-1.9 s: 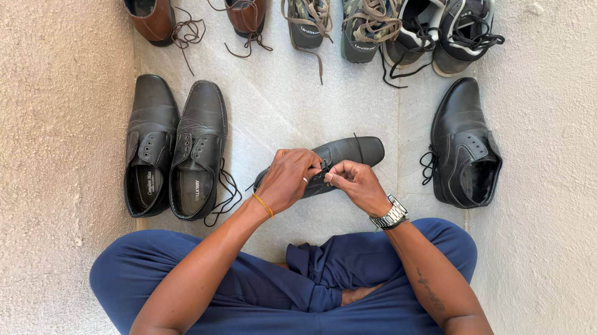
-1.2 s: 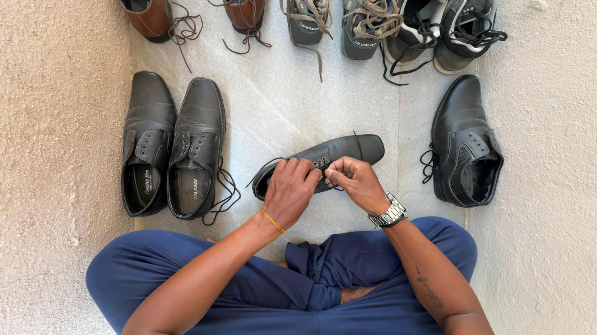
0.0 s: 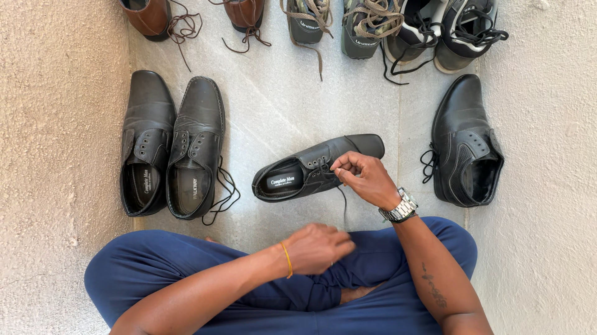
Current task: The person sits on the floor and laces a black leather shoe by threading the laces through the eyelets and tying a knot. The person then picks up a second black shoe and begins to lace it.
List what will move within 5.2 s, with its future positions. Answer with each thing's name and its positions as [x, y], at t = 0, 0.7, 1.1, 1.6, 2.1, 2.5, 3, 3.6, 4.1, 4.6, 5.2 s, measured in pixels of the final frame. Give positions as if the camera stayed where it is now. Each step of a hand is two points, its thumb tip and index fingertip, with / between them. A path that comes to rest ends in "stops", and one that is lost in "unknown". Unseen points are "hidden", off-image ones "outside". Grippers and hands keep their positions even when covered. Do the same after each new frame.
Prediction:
black shoelace: [326, 174] [325, 174] [326, 174] [329, 161] [332, 156] [332, 157] [326, 163] stops
left hand: [335, 255]/[347, 246] [312, 183]/[319, 172] [320, 177]/[321, 171] [313, 173]/[304, 173] [309, 171]/[301, 169] [309, 170]/[304, 169] [312, 170]/[307, 173] stops
right hand: [337, 171]/[335, 169] [329, 179]/[330, 174] [327, 187]/[330, 181] [395, 135]/[385, 141] [443, 117]/[438, 114] [409, 120]/[408, 118] [361, 148]/[368, 149] [356, 151]/[360, 152] [359, 156]/[360, 149] [363, 154]/[362, 148] [427, 118]/[424, 122]

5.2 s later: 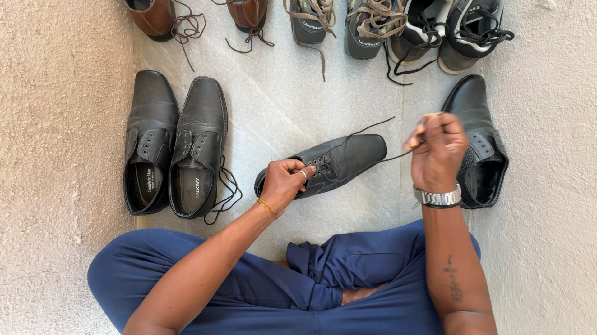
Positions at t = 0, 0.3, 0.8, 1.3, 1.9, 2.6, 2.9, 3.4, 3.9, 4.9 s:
black shoelace: [330, 167] [331, 167] [325, 164] [321, 164] [320, 164] stops
left hand: [315, 169]/[311, 179] [315, 169]/[311, 177] [315, 169]/[313, 174] [315, 170]/[312, 177] [315, 171]/[313, 176] [303, 167]/[311, 164] [308, 169]/[312, 164] [309, 170]/[310, 170] [303, 170]/[299, 170] [273, 161]/[278, 163]
right hand: [434, 119]/[430, 123] [462, 118]/[455, 122] [330, 165]/[331, 162] [327, 163]/[325, 159] [322, 162]/[322, 155] [324, 164]/[320, 154] [321, 163]/[320, 157] [322, 163]/[322, 155] [331, 160]/[331, 152] [331, 161]/[329, 146]

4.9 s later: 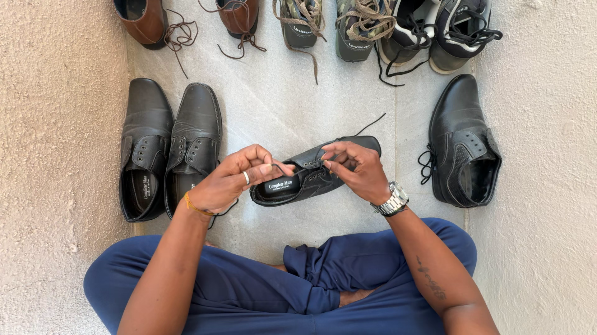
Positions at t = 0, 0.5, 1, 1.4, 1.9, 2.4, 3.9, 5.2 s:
black shoelace: [312, 169] [313, 169] [311, 171] [310, 170] [310, 170] [311, 170] [327, 162] [320, 172]
left hand: [268, 166]/[273, 168] [278, 164]/[273, 165] [287, 172]/[283, 171] [284, 171]/[280, 174] [292, 156]/[285, 164] [296, 164]/[290, 164] [305, 175]/[306, 179] [307, 174]/[302, 188]
right hand: [327, 164]/[324, 149] [328, 165]/[327, 161] [322, 174]/[325, 170] [320, 174]/[325, 172] [319, 175]/[327, 172] [319, 174]/[327, 173] [428, 110]/[406, 121] [331, 172]/[329, 167]

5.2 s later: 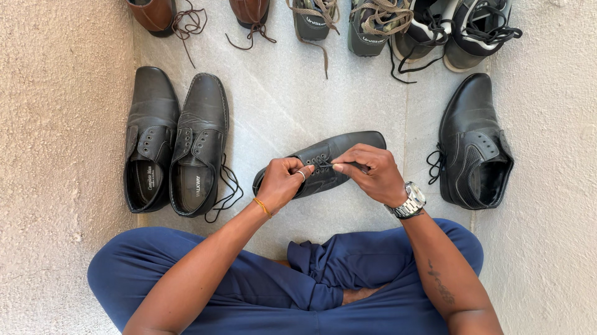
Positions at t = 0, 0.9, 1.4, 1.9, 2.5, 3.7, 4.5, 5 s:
left hand: [313, 168]/[307, 182] [313, 169]/[305, 185] [313, 169]/[306, 183] [304, 177]/[309, 176] [307, 175]/[311, 174] [272, 185]/[269, 163] [289, 181]/[296, 173] [270, 186]/[272, 183]
right hand: [338, 167]/[336, 162] [328, 174]/[330, 169] [326, 175]/[328, 170] [329, 174]/[332, 169] [325, 171]/[329, 166] [339, 160]/[342, 157] [334, 174]/[338, 173] [334, 172]/[336, 173]

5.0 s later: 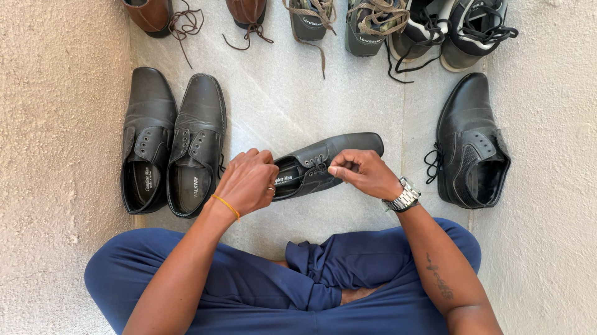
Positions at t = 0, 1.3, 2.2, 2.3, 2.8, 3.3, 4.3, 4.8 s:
left hand: [267, 185]/[270, 183] [275, 190]/[287, 186] [276, 190]/[288, 184] [272, 190]/[285, 185] [268, 192]/[277, 191] [300, 185]/[289, 182] [292, 182]/[289, 179] [289, 184]/[288, 183]
right hand: [332, 171]/[334, 172] [323, 177]/[325, 170] [313, 201]/[313, 139] [314, 202]/[313, 140] [314, 200]/[314, 139] [322, 182]/[324, 141] [318, 174]/[320, 153] [327, 167]/[328, 159]

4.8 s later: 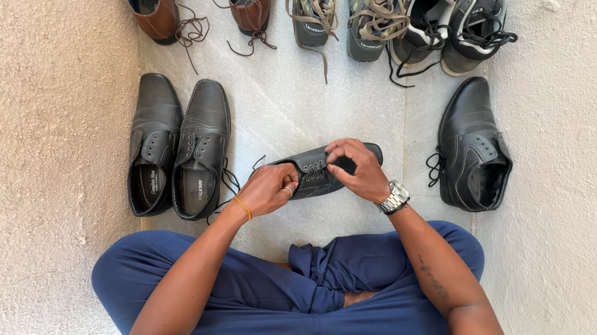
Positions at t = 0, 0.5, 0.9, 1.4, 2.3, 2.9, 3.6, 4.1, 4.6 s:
black leather shoe: [316, 172] [316, 172] [317, 171] [317, 171] [355, 154] [355, 152] [361, 152] stops
black shoelace: [312, 174] [312, 173] [313, 173] [313, 173] [340, 174] [331, 165] [356, 158] stops
left hand: [292, 186]/[291, 186] [291, 186]/[291, 185] [291, 186]/[291, 185] [295, 184]/[291, 184] [304, 205]/[302, 208] [274, 171]/[265, 179] [339, 166]/[344, 163] stops
right hand: [329, 169]/[330, 161] [324, 172]/[329, 167] [324, 166]/[329, 162] [331, 207]/[320, 145] [383, 153]/[355, 128] [386, 153]/[360, 124] [369, 154]/[372, 151] stops

